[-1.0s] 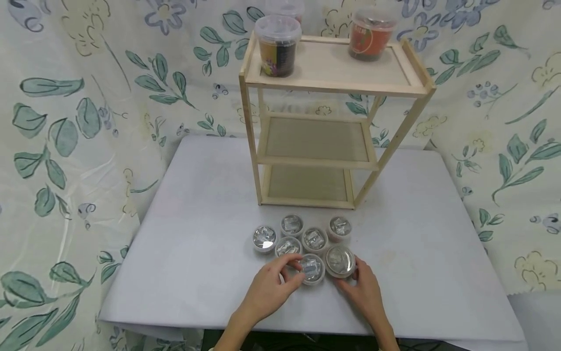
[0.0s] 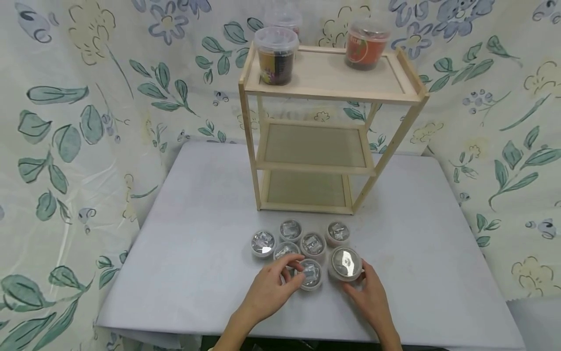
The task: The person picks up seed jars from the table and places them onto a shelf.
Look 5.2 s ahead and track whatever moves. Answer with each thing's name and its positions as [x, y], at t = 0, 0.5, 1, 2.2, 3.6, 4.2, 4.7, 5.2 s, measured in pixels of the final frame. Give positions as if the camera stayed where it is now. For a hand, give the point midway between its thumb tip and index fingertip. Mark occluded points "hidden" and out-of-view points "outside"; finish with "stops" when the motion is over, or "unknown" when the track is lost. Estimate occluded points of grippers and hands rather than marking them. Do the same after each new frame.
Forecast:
large seed jar with yellow label: [345, 265] [348, 263] [346, 258] [331, 259] [305, 230] [333, 140] [374, 57] [376, 54]
left hand: [291, 264] [290, 263] [291, 261] [300, 264] [288, 230] [312, 148] [350, 65] [355, 64]
right hand: [335, 269] [338, 266] [335, 263] [320, 262] [325, 272] [331, 274] [331, 276] [330, 278]

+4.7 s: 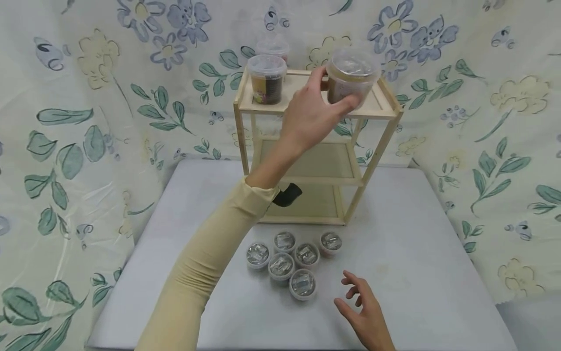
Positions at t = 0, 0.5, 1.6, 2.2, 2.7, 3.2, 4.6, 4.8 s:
large seed jar with yellow label: [352, 78] [355, 75] [359, 86] stops
small seed jar with red label: [330, 244] [330, 244] [330, 244] [330, 244] [330, 244] [331, 243] [343, 248] [342, 247]
left hand: [331, 85] [336, 84] [305, 125] [269, 253] [273, 272] [278, 274] [279, 268] [278, 268]
right hand: [325, 283] [324, 286] [329, 277] [326, 257] [321, 249] [317, 248] [328, 253] [328, 253]

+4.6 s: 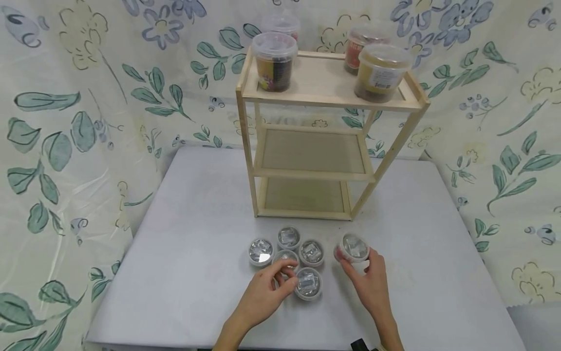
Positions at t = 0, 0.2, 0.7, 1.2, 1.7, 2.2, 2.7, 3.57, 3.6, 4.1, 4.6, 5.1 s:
small seed jar with red label: [352, 250] [352, 249] [347, 253] [340, 254] [336, 251] [317, 265] [311, 270] [310, 269] [310, 269] [296, 248] [287, 156] [281, 126]
left hand: [284, 270] [284, 269] [285, 267] [287, 264] [289, 261] [295, 262] [296, 271] [295, 268] [295, 268] [281, 247] [274, 158] [265, 132]
right hand: [335, 253] [335, 253] [330, 258] [323, 260] [319, 258] [303, 270] [299, 276] [309, 277] [309, 277] [313, 283] [312, 287] [311, 290]

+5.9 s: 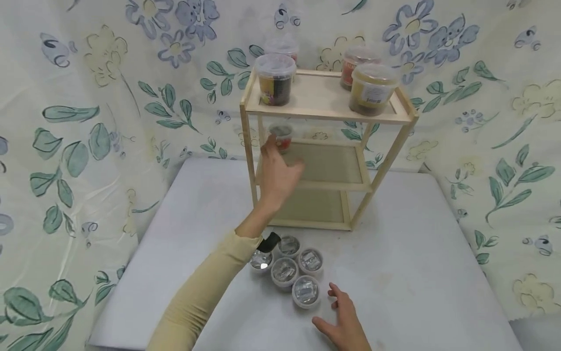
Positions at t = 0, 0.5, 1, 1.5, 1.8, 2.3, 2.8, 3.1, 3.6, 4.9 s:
small seed jar with red and dark label: [306, 292] [306, 292] [306, 293] [306, 291] [307, 292] [320, 289] [330, 282] [335, 279] [335, 278] [321, 287]
left hand: [272, 149] [276, 188] [279, 223] [274, 258] [267, 264] [273, 273] [275, 274] [276, 274] [283, 278] [302, 290]
right hand: [305, 297] [297, 296] [296, 295] [298, 294] [297, 293] [309, 291] [318, 285] [322, 283] [320, 281] [306, 290]

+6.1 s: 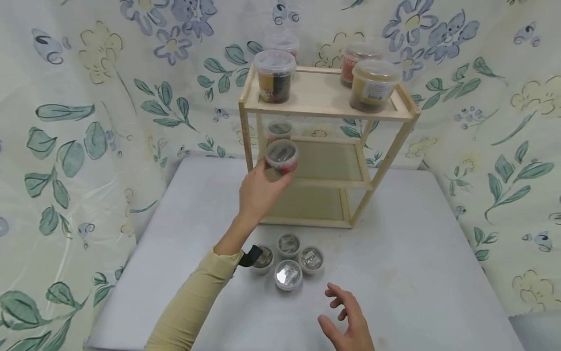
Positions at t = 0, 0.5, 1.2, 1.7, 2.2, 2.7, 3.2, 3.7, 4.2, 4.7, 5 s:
small seed jar with clear lid: [310, 260] [310, 260] [310, 260] [310, 260] [310, 260] [310, 260] [312, 260] [314, 263] [331, 270] [342, 267] [347, 265]
left hand: [270, 167] [263, 161] [261, 166] [257, 184] [265, 245] [274, 278] [275, 280] [273, 282] [276, 281] stops
right hand: [308, 295] [303, 300] [301, 302] [305, 297] [309, 290] [309, 273] [305, 264] [302, 265] [317, 271] [327, 270] [330, 267]

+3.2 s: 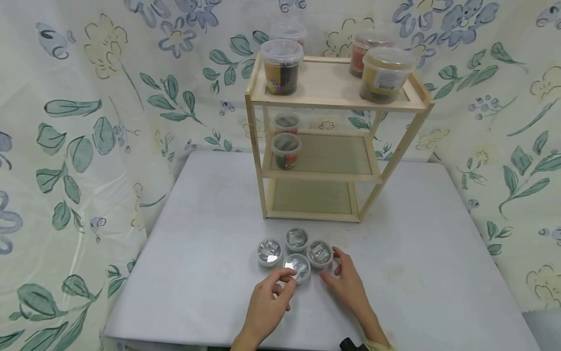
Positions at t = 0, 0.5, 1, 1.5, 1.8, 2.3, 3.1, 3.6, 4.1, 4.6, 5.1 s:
small seed jar with clear lid: [320, 254] [322, 258] [339, 264] [351, 262] [356, 259] [358, 261] [347, 262] [333, 266] [323, 273] [325, 274] [317, 267]
left hand: [283, 274] [281, 276] [284, 275] [288, 275] [286, 274] [284, 270] [295, 264] [302, 264] [305, 272] [308, 274] [303, 265]
right hand: [313, 258] [309, 259] [325, 265] [335, 264] [338, 261] [339, 264] [329, 267] [317, 271] [310, 279] [310, 280] [316, 275]

